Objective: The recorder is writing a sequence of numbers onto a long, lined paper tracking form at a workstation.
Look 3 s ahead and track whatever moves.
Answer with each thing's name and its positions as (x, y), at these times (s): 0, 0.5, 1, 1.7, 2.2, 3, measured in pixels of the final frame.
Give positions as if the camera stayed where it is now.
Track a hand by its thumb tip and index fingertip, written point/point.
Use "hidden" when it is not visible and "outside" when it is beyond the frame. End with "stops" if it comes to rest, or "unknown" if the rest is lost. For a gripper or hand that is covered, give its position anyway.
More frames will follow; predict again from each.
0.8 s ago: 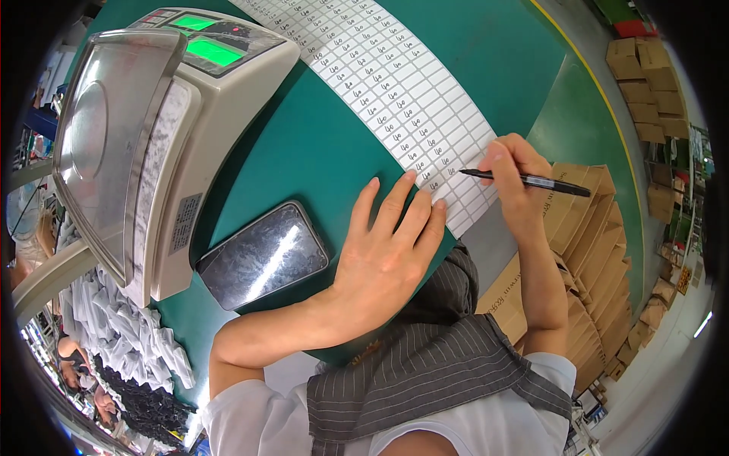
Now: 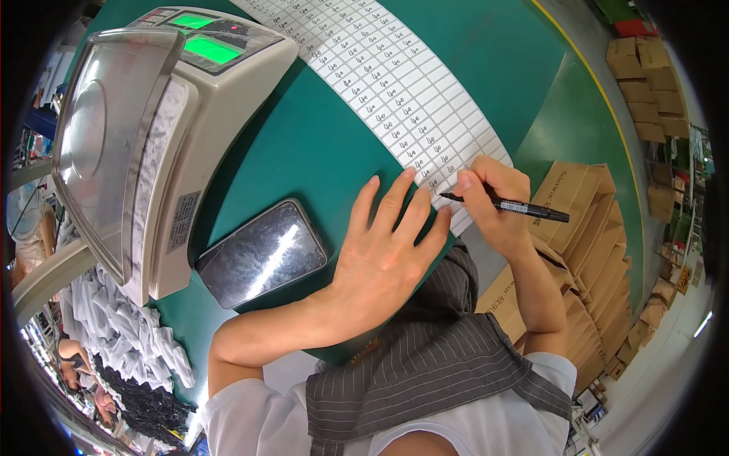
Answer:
black marker pen: (505, 206) (506, 203) (525, 190) (519, 190) (521, 189) (507, 214)
right hand: (456, 173)/(469, 188) (461, 169)/(471, 185) (487, 153)/(485, 171) (487, 155)/(483, 171) (482, 151)/(484, 169) (461, 184)/(473, 196)

